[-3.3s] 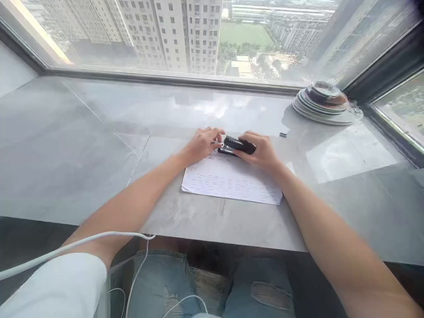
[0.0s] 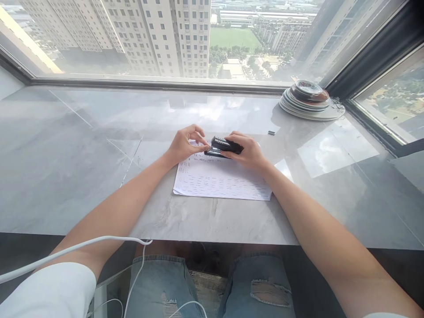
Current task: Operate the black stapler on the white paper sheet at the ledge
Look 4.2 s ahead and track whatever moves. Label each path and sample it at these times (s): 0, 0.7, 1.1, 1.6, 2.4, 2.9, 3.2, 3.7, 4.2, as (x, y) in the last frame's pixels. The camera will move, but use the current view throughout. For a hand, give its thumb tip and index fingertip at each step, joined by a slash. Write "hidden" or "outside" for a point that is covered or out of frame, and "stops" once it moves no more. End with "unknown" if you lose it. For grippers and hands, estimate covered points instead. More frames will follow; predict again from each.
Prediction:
black stapler: (225, 148) (223, 154) (287, 168) (288, 169) (280, 171) (261, 165) (201, 166) (196, 152) (196, 152)
white handwritten paper sheet: (223, 175) (220, 174) (284, 187) (287, 188) (279, 187) (259, 178) (219, 177) (209, 168) (209, 168)
left hand: (214, 147)/(204, 137) (177, 114)/(166, 131) (183, 120)/(169, 132) (185, 122)/(170, 133) (186, 123)/(170, 133) (180, 119)/(167, 132) (141, 106)/(135, 125) (106, 178)/(100, 168) (109, 180)/(100, 168)
right hand: (221, 153)/(222, 145) (227, 163)/(222, 150) (287, 178)/(282, 162) (293, 148)/(289, 141) (280, 142)/(272, 137) (264, 139)/(256, 134) (210, 140)/(200, 131) (179, 145)/(170, 137) (173, 148)/(181, 156)

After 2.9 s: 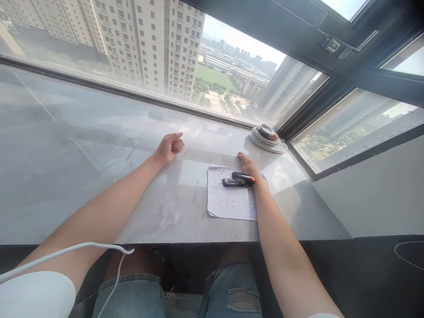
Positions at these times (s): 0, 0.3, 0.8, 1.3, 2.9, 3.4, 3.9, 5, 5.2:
black stapler: (238, 180) (188, 177) (206, 175) stops
white handwritten paper sheet: (234, 193) (196, 193) (220, 192) stops
left hand: (184, 134)/(169, 143) (154, 119)/(143, 133) (95, 180)/(87, 168) (99, 182)/(86, 168) (106, 170)/(94, 159) (106, 168)/(95, 159) (107, 170)/(96, 159) stops
right hand: (241, 160)/(235, 156) (200, 156)/(193, 146) (175, 155)/(166, 148) (168, 158)/(174, 166) (292, 212)/(295, 218) (292, 211)/(296, 217) (290, 211)/(293, 214) (290, 208)/(292, 210) (290, 208)/(292, 210)

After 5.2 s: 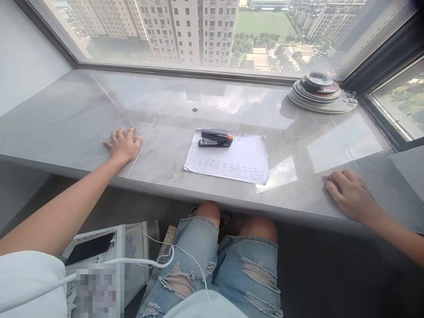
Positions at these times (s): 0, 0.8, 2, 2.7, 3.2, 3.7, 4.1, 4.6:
left hand: (141, 136)/(134, 129) (138, 135)/(132, 129) (137, 137)/(132, 130) (130, 149)/(131, 136) (131, 146)/(131, 137) (152, 131)/(156, 132) (197, 113)/(197, 102) (195, 117)/(202, 112)
right hand: (327, 183)/(331, 186) (330, 181)/(330, 184) (340, 183)/(334, 187) (321, 199)/(329, 178) (324, 205)/(332, 183) (315, 188)/(311, 183) (241, 156)/(243, 147) (239, 159)/(245, 148)

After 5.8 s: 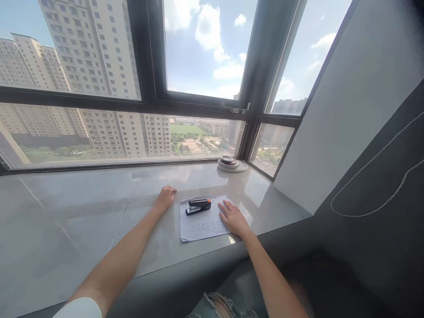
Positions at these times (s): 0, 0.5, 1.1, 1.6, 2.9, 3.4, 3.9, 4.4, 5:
black stapler: (199, 206) (199, 206) (199, 206) (199, 206) (207, 208) (210, 207) (207, 209) (207, 208) (209, 206)
left hand: (171, 193)/(178, 191) (172, 194)/(177, 193) (171, 193)/(177, 191) (169, 192)/(172, 192) (189, 193)/(191, 199) (194, 195)/(198, 198) (194, 193)/(197, 198) (194, 193)/(199, 198) (190, 190)/(198, 194)
right hand: (221, 213)/(219, 204) (221, 217)/(220, 207) (217, 210)/(215, 202) (218, 213)/(217, 204) (209, 208)/(207, 198) (212, 210)/(211, 203) (211, 210)/(208, 202) (210, 209)/(209, 203) (217, 202)/(212, 201)

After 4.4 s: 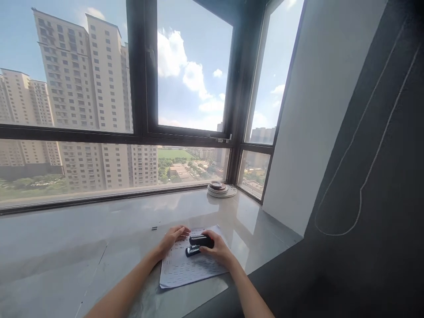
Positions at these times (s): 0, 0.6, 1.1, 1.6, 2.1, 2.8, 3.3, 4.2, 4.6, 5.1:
small strip of staples: hidden hidden hidden hidden hidden hidden hidden (180, 224) (201, 220) (227, 219)
left hand: (185, 227)/(190, 232) (181, 224)/(190, 228) (179, 221)/(188, 225) (180, 220)/(190, 225) (179, 220)/(191, 234) (183, 232)/(189, 231) (178, 222)/(180, 224) (181, 230)/(182, 224) (169, 218)/(177, 224) (160, 217)/(163, 223)
right hand: (204, 245)/(201, 238) (210, 236)/(205, 234) (214, 236)/(207, 236) (207, 240)/(204, 234) (209, 240)/(203, 235) (210, 240)/(205, 233) (206, 243)/(204, 238) (182, 234)/(180, 230) (202, 220)/(204, 224) (228, 219)/(228, 221)

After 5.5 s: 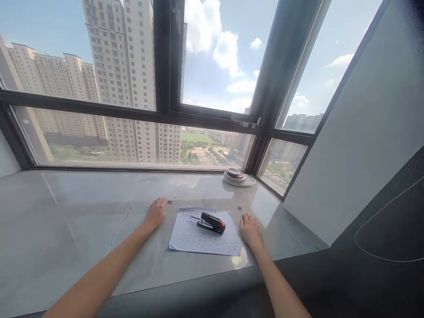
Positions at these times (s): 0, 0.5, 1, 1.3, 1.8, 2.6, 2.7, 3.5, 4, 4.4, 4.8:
left hand: (164, 208)/(167, 201) (168, 206)/(173, 204) (168, 203)/(170, 205) (171, 204)/(177, 204) (185, 202)/(187, 201) (194, 213)/(192, 213) (193, 214)/(193, 214) (196, 217)/(199, 213) (199, 222)/(199, 219) stops
right hand: (243, 221)/(241, 217) (243, 220)/(242, 218) (227, 206)/(227, 207) (216, 194)/(217, 202) (214, 224)/(214, 215) (210, 226)/(209, 219) stops

